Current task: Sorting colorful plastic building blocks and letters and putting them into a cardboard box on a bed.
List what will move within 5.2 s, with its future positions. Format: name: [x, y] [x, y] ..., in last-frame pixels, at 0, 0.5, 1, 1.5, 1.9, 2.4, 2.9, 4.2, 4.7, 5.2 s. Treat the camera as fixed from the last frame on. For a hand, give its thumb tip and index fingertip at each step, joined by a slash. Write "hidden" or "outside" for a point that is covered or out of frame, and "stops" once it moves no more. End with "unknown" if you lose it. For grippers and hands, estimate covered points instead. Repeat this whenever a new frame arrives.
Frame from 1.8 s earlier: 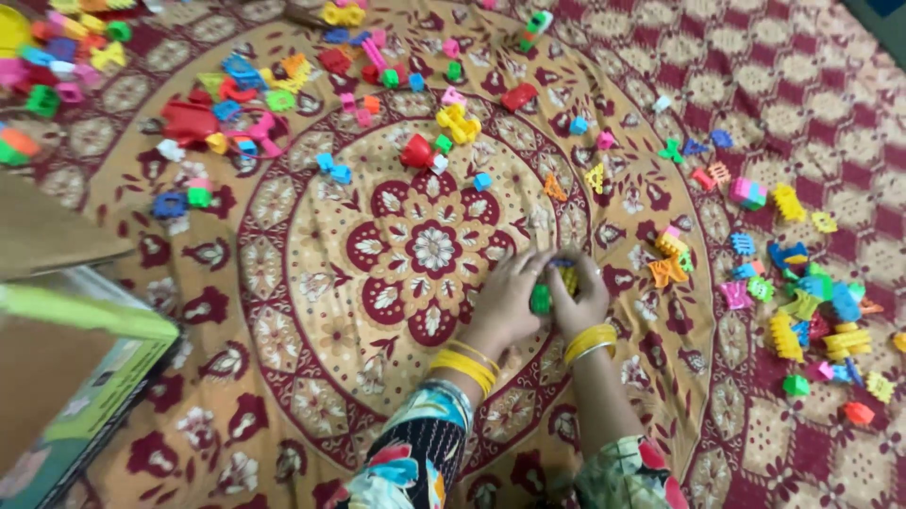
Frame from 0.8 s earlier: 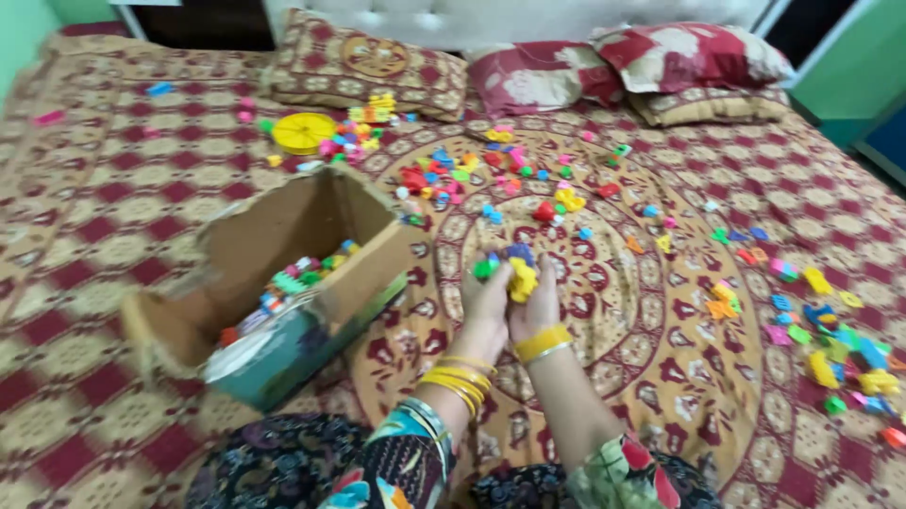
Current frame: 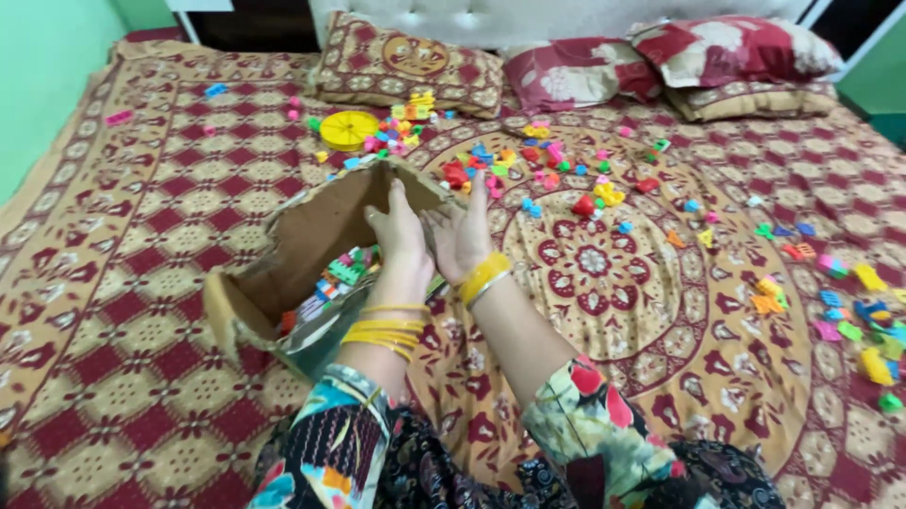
torn cardboard box: [323, 269] [323, 269] [323, 269] [323, 269] [323, 269] [323, 269] [323, 269] [351, 237] [358, 233] [364, 230]
bunch of red and yellow toy pieces: [596, 199] [596, 199] [596, 199] [604, 210] [598, 249] [566, 214] [381, 196] hidden hidden hidden
left hand: [394, 182]/[373, 202] [584, 271]/[588, 276] [587, 292]/[569, 266] [608, 224]/[588, 195] [613, 245]/[593, 227] [575, 204]/[559, 205] [390, 181]/[351, 188] [418, 247]/[423, 230] unknown
right hand: [484, 174]/[431, 203] [613, 265]/[569, 270] [582, 296]/[638, 281] [586, 227]/[621, 195] [595, 262]/[606, 245] [585, 225]/[579, 213] [446, 153]/[411, 178] [440, 179]/[445, 169] unknown

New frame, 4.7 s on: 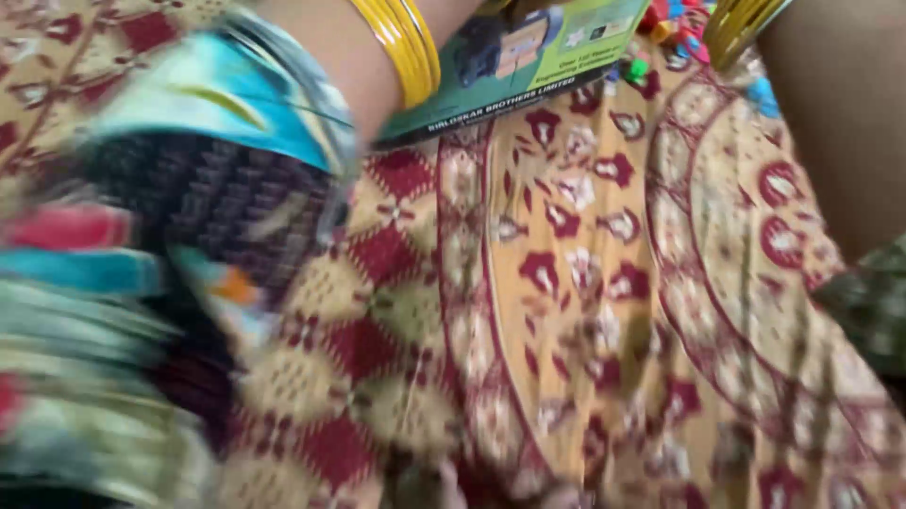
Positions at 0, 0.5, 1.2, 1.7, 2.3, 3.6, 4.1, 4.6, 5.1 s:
torn cardboard box: [465, 68] [476, 64] [388, 67] outside outside outside outside outside outside
bunch of blue, green and white pieces: [631, 74] [631, 74] [631, 74] [631, 74] [616, 119] outside hidden hidden hidden
bunch of small pink, blue and orange blocks: hidden hidden hidden hidden hidden hidden hidden [434, 58] [428, 83]

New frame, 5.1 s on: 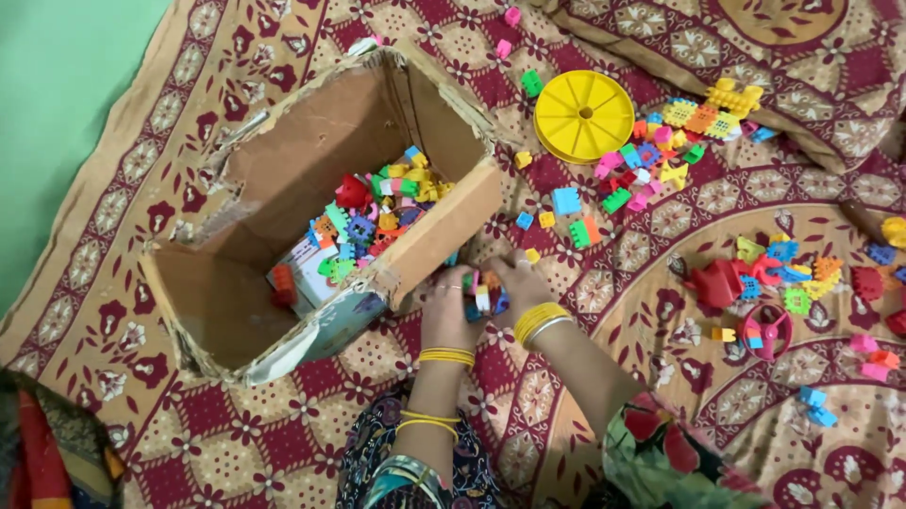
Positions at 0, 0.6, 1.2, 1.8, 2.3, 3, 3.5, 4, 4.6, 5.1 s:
torn cardboard box: [326, 219] [326, 219] [326, 219] [326, 219] [326, 219] [326, 219] [326, 219] [326, 219] [312, 199] [318, 176]
bunch of small pink, blue and orange blocks: [483, 294] [504, 297] [375, 190] hidden hidden hidden hidden hidden hidden hidden
bunch of light blue, green, orange and yellow blocks: [569, 216] [569, 216] [569, 216] [569, 216] [561, 206] [556, 272] [506, 244] [357, 197] hidden hidden
left hand: [486, 315]/[466, 267] [496, 310]/[501, 270] [392, 218]/[367, 161] [452, 274]/[443, 246] [490, 236]/[488, 214] [537, 264]/[537, 246] [500, 261]/[484, 212] [368, 199]/[315, 170] [398, 242]/[378, 236] [386, 244]/[382, 251]
right hand: [495, 324]/[490, 261] [504, 312]/[501, 288] [442, 203]/[438, 149] [523, 288]/[533, 251] [552, 238]/[546, 218] [552, 295]/[555, 241] [508, 288]/[519, 207] [376, 211]/[380, 146] [386, 221]/[373, 205] [381, 189]/[361, 176]

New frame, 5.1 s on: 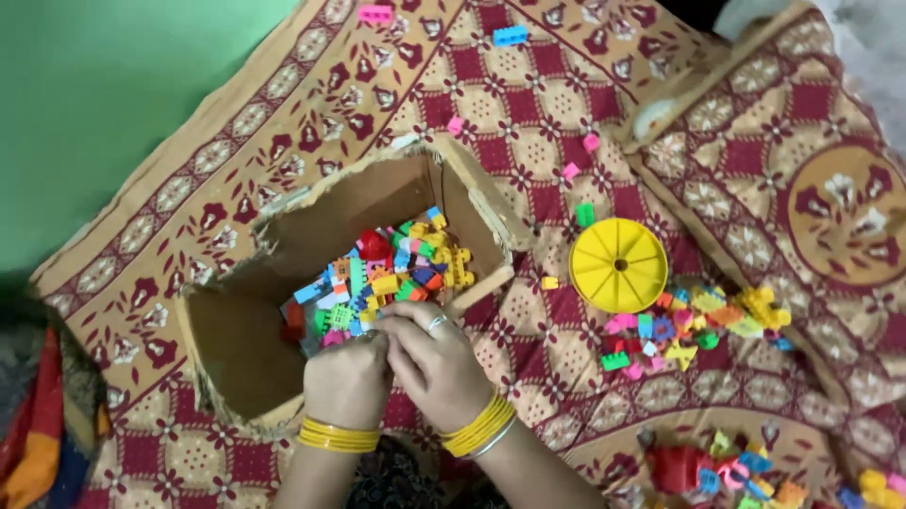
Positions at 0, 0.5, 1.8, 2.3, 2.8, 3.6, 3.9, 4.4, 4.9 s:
torn cardboard box: [347, 283] [324, 220] [362, 231] [373, 175] [416, 197] stops
yellow plastic wheel: [619, 264] [619, 264] [619, 264] [619, 264] [623, 259] [649, 260] [524, 213] [457, 180] [448, 171]
left hand: [387, 348]/[382, 352] [375, 275]/[354, 271] [408, 271]/[401, 263] [423, 246]/[424, 230] [573, 283]/[580, 257] [580, 267]/[579, 240] [461, 205]/[452, 182] [425, 232]/[406, 182] [624, 322]/[616, 275]
right hand: [392, 339]/[379, 321] [398, 274]/[372, 244] [413, 269]/[417, 249] [441, 229]/[424, 207] [603, 265]/[639, 227] [673, 252]/[691, 237] [593, 197]/[597, 167] [500, 188]/[523, 152] [680, 319]/[705, 310]

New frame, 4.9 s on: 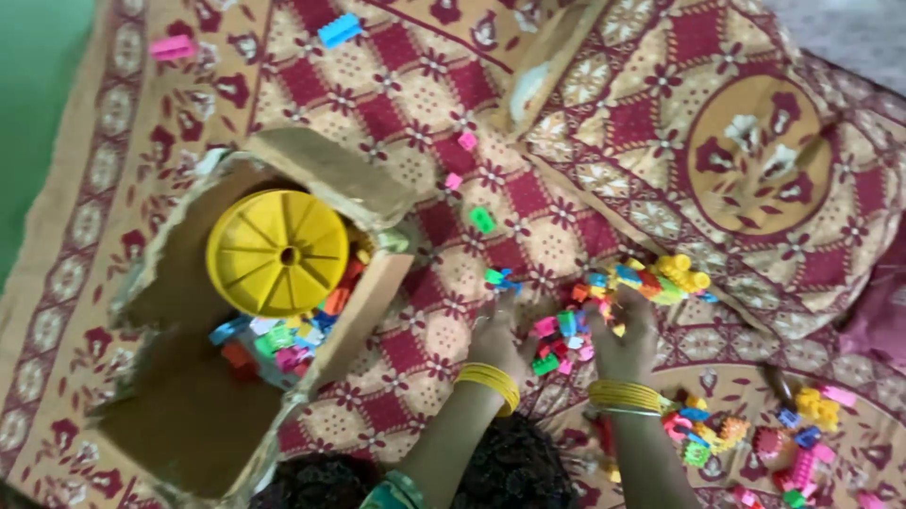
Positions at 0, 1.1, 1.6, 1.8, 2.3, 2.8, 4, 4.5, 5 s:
bunch of mixed multicolored blocks: [571, 332] [589, 272] [249, 306] [264, 347] hidden hidden hidden hidden hidden
bunch of colorful interlocking tiles: [644, 283] [644, 283] [644, 283] [644, 283] [643, 279] [608, 258] [267, 318] [268, 355] [268, 355]
left hand: [532, 334]/[515, 285] [595, 267]/[589, 251] [248, 330]/[214, 298] [297, 334]/[225, 310] [613, 246]/[585, 220] [615, 245]/[585, 235] [241, 334]/[151, 341] [517, 295]/[490, 262] [547, 279]/[533, 226]
right hand: [589, 311]/[614, 293] [596, 279]/[572, 262] [276, 318]/[276, 273] [282, 347]/[298, 272] [693, 272]/[720, 269] [630, 258]/[629, 249] [282, 327]/[296, 260] [553, 283]/[563, 250] [574, 306]/[644, 246]

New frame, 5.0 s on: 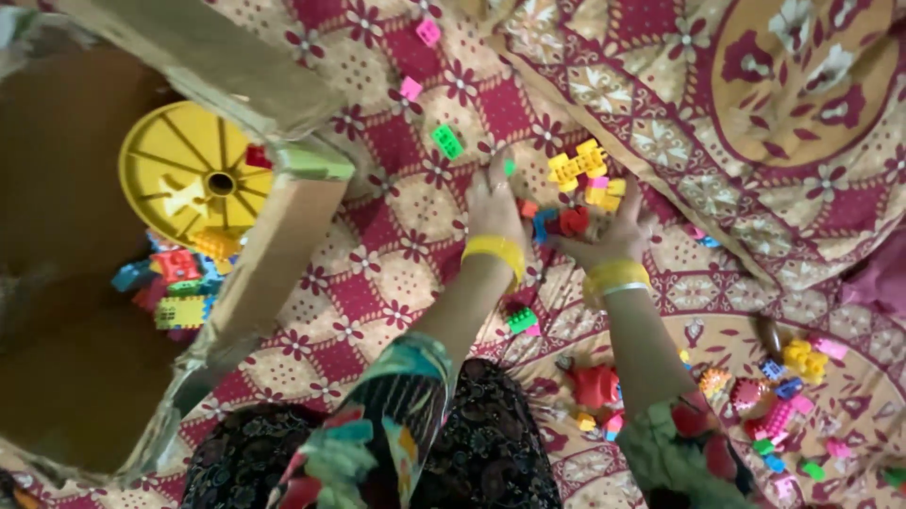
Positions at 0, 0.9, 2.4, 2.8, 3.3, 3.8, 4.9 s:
torn cardboard box: [142, 247] [142, 247] [142, 247] [142, 247] [142, 247] [142, 247] [189, 260]
bunch of yellow, red and blue blocks: [575, 191] [523, 199] [254, 211] stops
bunch of small green and pink blocks: [522, 321] [522, 321] [536, 316] [552, 248] [548, 199] [538, 301] [65, 220]
left hand: [521, 214]/[508, 150] [516, 196]/[521, 166] [516, 317]/[540, 273] [528, 253]/[540, 226] [524, 202]/[533, 164] [527, 305]/[527, 284] [289, 291]/[275, 263]
right hand: [551, 245]/[636, 177] [493, 233]/[512, 168] [538, 332]/[580, 254] [539, 253]/[549, 222] [546, 214]/[549, 179] [541, 317]/[546, 301] [183, 272]/[135, 224]

